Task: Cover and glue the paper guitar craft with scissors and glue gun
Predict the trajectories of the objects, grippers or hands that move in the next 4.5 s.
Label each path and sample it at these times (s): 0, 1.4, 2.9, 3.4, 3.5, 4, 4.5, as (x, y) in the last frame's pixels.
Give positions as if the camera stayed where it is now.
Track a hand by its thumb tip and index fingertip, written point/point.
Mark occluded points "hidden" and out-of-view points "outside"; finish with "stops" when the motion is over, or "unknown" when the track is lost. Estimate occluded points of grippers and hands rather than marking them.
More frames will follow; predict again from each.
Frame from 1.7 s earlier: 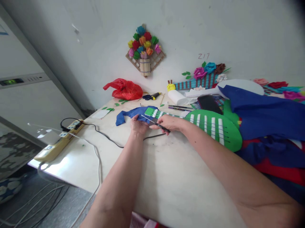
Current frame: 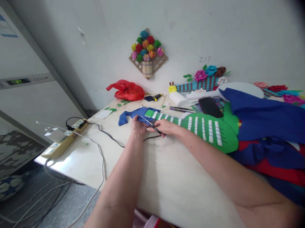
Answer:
black-handled scissors: (152, 126) (154, 124) (154, 119) (155, 120) (155, 120) (151, 119) (151, 120)
right hand: (146, 130)/(155, 130) (147, 127)/(155, 130) (148, 121)/(153, 126) (148, 124)/(157, 126) (148, 124)/(157, 126) (144, 122)/(151, 126) (143, 124)/(153, 126)

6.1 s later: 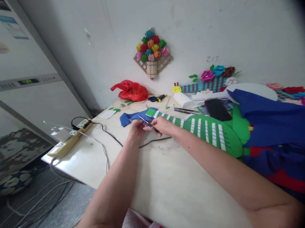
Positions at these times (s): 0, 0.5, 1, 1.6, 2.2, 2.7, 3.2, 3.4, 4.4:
black-handled scissors: (150, 125) (152, 129) (162, 128) (170, 127) (164, 121) (161, 120) (158, 119) (157, 119) (166, 121)
green paper guitar: (202, 128) (201, 128) (204, 124) (198, 136) (207, 122) (206, 125) stops
blue fabric strip: (133, 117) (130, 119) (130, 118) (131, 119) (131, 118) (130, 119) (129, 120) stops
left hand: (141, 120)/(141, 122) (139, 115)/(143, 117) (143, 119)/(143, 118) (142, 120)/(142, 118) (140, 119)/(139, 119) (139, 119)/(138, 121) (138, 120)/(136, 122) (138, 120)/(135, 123) (137, 116)/(140, 116)
right hand: (142, 129)/(151, 131) (144, 133)/(154, 133) (154, 134)/(164, 134) (166, 134)/(172, 132) (172, 126)/(172, 119) (171, 120)/(170, 119) (167, 117)/(166, 117) (165, 117)/(165, 117) (170, 126)/(171, 119)

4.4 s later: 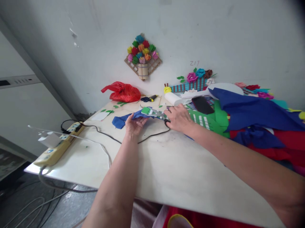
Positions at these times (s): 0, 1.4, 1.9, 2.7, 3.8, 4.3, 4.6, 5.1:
black-handled scissors: (162, 116) (173, 103) (170, 114) (168, 120) (170, 127) (168, 129) (166, 130) (161, 130)
green paper guitar: (196, 118) (199, 104) (188, 106) (185, 107) stops
blue fabric strip: (125, 118) (124, 121) (130, 123) (128, 126) (126, 123) (127, 121) (127, 121) (129, 124)
left hand: (134, 114)/(138, 113) (143, 115)/(142, 113) (148, 115)/(150, 114) (152, 124)/(151, 120) (145, 122)/(142, 117) (145, 122)/(144, 118) (144, 121)/(144, 117) (143, 118)/(144, 114)
right hand: (166, 120)/(166, 114) (176, 110)/(177, 104) (171, 120)/(173, 114) (171, 125)/(172, 120) (163, 124)/(168, 131) (162, 126)/(166, 134) (161, 125)/(164, 134) (157, 122)/(159, 133)

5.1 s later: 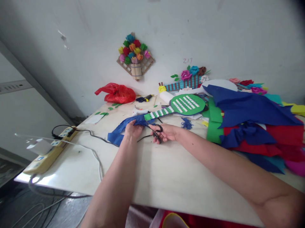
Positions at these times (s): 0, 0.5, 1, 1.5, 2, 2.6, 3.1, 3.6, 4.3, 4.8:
black-handled scissors: (154, 131) (151, 133) (149, 129) (148, 131) (151, 131) (151, 132) (150, 131) (149, 130) (149, 131) (147, 129)
right hand: (150, 123)/(152, 134) (144, 126)/(148, 133) (141, 127)/(147, 133) (140, 130)/(148, 135) (142, 130)/(149, 135) (143, 131)/(150, 136) (142, 131)/(149, 135) (141, 132)/(148, 134) (142, 133)/(148, 134) (138, 128)/(146, 132)

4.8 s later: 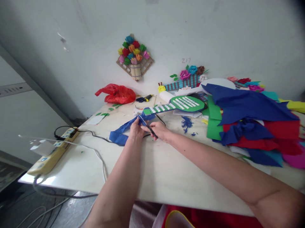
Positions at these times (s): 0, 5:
black-handled scissors: (149, 127) (138, 122)
blue fabric strip: (123, 128) (124, 121)
left hand: (139, 117)/(142, 114) (132, 115)/(138, 119)
right hand: (140, 126)/(147, 130) (132, 120)/(136, 127)

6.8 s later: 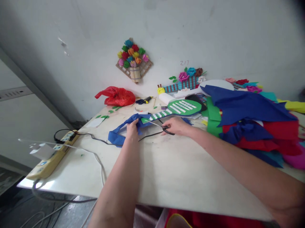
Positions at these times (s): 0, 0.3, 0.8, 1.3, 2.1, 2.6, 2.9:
black-handled scissors: (162, 127) (176, 128) hidden hidden hidden hidden (173, 128)
green paper guitar: hidden (175, 110) (174, 109) (175, 109) (175, 109) (175, 109) (185, 107)
blue fabric strip: hidden (124, 122) (125, 119) (129, 120) (132, 111) (140, 95) (156, 85)
right hand: (162, 133)/(163, 131) (181, 133)/(178, 131) (150, 119)/(152, 117) (140, 116)/(142, 116) (143, 110)/(145, 112) (150, 100)/(150, 103) (170, 96)/(170, 99)

